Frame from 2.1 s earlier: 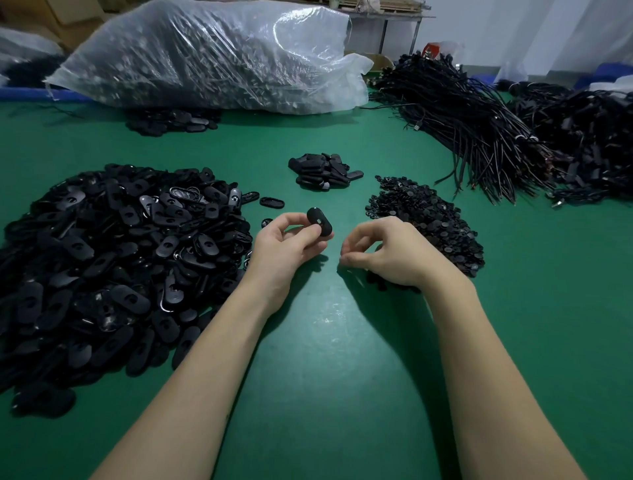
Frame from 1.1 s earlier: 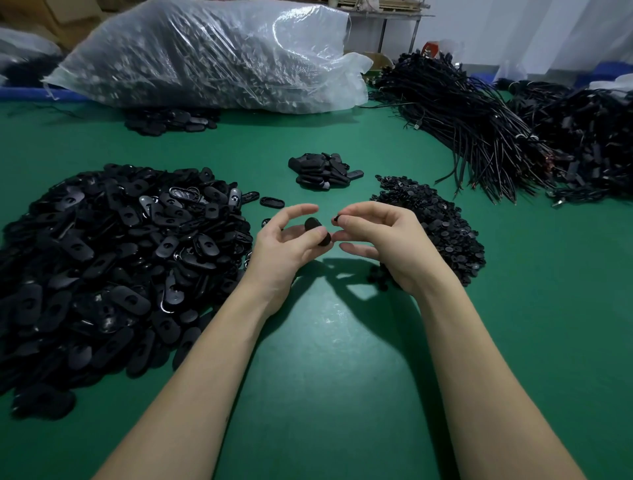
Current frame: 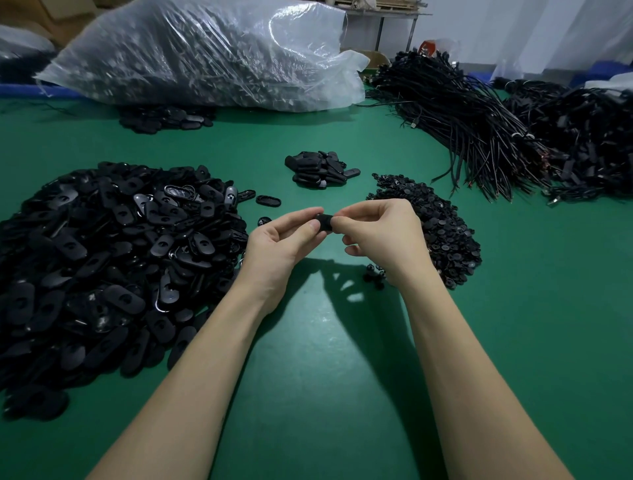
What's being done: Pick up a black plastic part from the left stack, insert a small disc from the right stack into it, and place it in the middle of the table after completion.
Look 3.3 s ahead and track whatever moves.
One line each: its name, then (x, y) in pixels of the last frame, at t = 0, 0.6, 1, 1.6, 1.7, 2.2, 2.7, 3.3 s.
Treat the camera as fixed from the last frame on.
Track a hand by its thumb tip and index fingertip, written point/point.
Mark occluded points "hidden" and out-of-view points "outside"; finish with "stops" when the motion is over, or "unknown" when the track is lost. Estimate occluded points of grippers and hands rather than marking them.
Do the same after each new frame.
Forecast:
black oval plastic shell: (324, 222) (325, 230) (324, 230) (323, 234) (324, 233) (325, 234) (338, 205) (345, 177)
left hand: (316, 227)/(320, 213) (321, 235)/(324, 224) (322, 236)/(325, 224) (325, 241)/(326, 230) (324, 240)/(325, 229) (323, 236)/(326, 227) (322, 230)/(312, 218) (320, 230)/(321, 228)
right hand: (337, 220)/(337, 220) (328, 232)/(334, 226) (332, 236)/(336, 229) (332, 240)/(335, 235) (331, 240)/(334, 235) (334, 245)/(330, 228) (339, 213)/(342, 200) (342, 167)/(340, 168)

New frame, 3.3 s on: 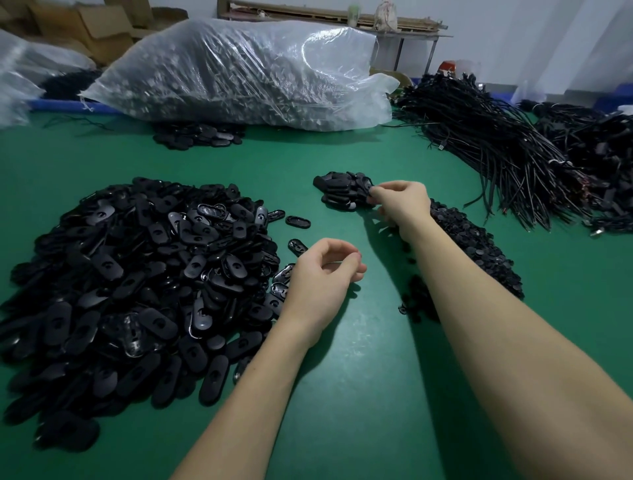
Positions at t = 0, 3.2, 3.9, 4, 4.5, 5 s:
black oval plastic shell: (374, 199) (389, 212) stops
small black disc: hidden hidden (403, 300) (400, 292) (383, 252) (385, 252)
left hand: (354, 256)/(355, 255) (354, 258)/(361, 250) (351, 262)/(356, 245) (352, 262)/(356, 245) (362, 265)/(363, 244) (370, 269)/(369, 246)
right hand: (373, 190)/(371, 191) (377, 261)/(368, 250) (400, 297)/(404, 298) (400, 290)/(404, 291) (388, 252)/(385, 247) (388, 254)/(387, 250)

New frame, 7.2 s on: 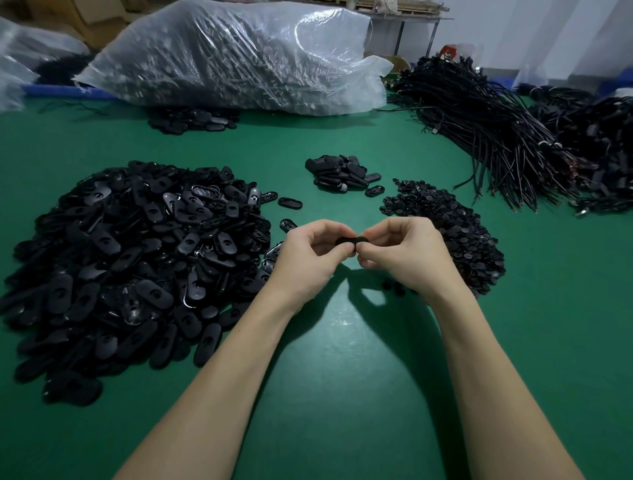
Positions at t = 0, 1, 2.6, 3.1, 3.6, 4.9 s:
black oval plastic shell: (352, 241) (351, 172) hidden hidden hidden hidden
black oval plastic shell: hidden hidden hidden (258, 211) (323, 198) (354, 230)
left hand: (351, 246)/(355, 236) (336, 226)/(334, 221) unknown
right hand: (361, 248)/(363, 244) (350, 173)/(355, 170) (246, 240)/(226, 227) (264, 206)/(250, 207) (339, 194)/(328, 192) (381, 239)/(384, 235)

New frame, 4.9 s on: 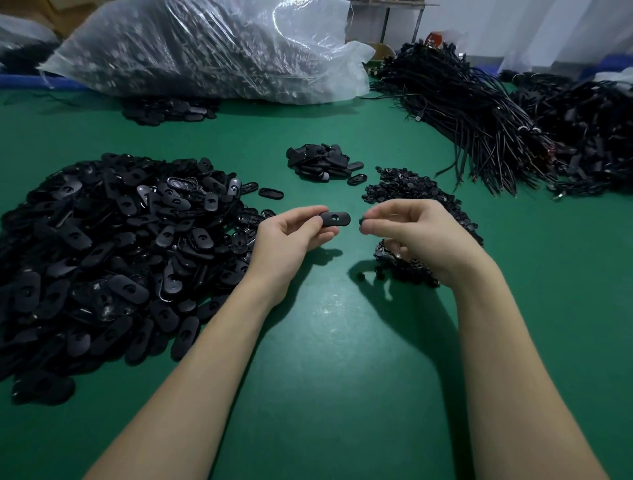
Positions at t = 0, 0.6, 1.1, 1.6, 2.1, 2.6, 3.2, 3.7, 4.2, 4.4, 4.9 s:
black oval plastic shell: (334, 219) (327, 214) (329, 213) (332, 217) (332, 218) (331, 225) (332, 226) (330, 225) (329, 152) (322, 151) hidden
small black disc: (362, 222) (343, 219) (347, 216) hidden hidden hidden hidden hidden hidden hidden hidden
left hand: (319, 221)/(327, 211) (329, 223)/(324, 215) (322, 221)/(329, 203) (332, 228)/(332, 210) (333, 230)/(335, 211) (332, 232)/(335, 221) (332, 234)/(334, 224) (328, 228)/(327, 219) (321, 216)/(317, 211) (321, 218)/(319, 213) (325, 225)/(332, 225)
right hand: (360, 227)/(364, 222) (341, 226)/(346, 219) (348, 221)/(345, 213) (345, 215)/(346, 215) (341, 216)/(342, 216) (336, 231)/(343, 226) (344, 234)/(344, 229) (344, 234)/(338, 217) (327, 152)/(333, 149) (321, 149)/(326, 148) (316, 189)/(311, 193)

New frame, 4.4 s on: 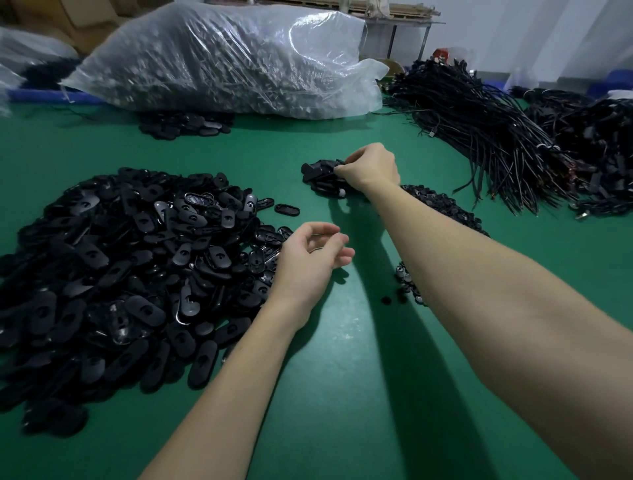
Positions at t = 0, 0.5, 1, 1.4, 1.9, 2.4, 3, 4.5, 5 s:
black oval plastic shell: hidden hidden hidden (274, 272) (349, 231) (341, 240) (350, 233) (354, 224) (354, 228)
small black disc: hidden hidden hidden hidden hidden (387, 302) (383, 277) (365, 226) hidden
left hand: (341, 237)/(339, 232) (345, 244)/(352, 245) (356, 258)/(353, 251) (337, 262)/(337, 252) (345, 248)/(357, 246) (345, 226)/(353, 220) (334, 237)/(340, 227) (344, 227)/(349, 224) (348, 235)/(350, 228)
right hand: (338, 166)/(343, 164) (335, 207)/(329, 211) (286, 260)/(294, 254) (283, 270)/(287, 253) (356, 227)/(346, 222) (379, 288)/(381, 281) (377, 274)/(382, 273) (368, 229)/(367, 227) (365, 229)/(366, 228)

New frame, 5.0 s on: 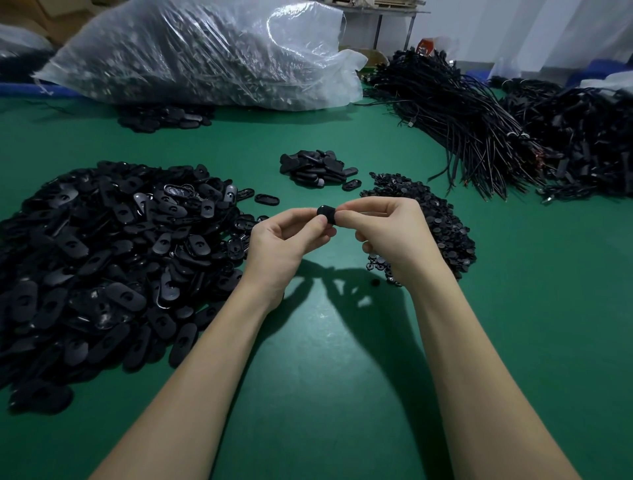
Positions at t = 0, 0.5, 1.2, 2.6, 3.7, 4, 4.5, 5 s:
black oval plastic shell: (327, 214) (328, 223) (326, 232) hidden hidden hidden hidden hidden
black oval plastic shell: hidden hidden hidden (267, 224) (299, 219) (337, 216) (335, 247) (327, 230)
left hand: (322, 221)/(324, 214) (326, 228)/(329, 223) (325, 237)/(326, 234) (329, 235)/(332, 236) (332, 237)/(335, 242) (322, 227)/(307, 224) (329, 236)/(327, 229) (315, 229)/(318, 220)
right hand: (337, 215)/(338, 214) (336, 227)/(340, 225) (334, 235)/(337, 233) (323, 168)/(320, 168) (319, 215)/(311, 215) (353, 212)/(338, 213) (338, 225)/(333, 222) (367, 266)/(363, 259)

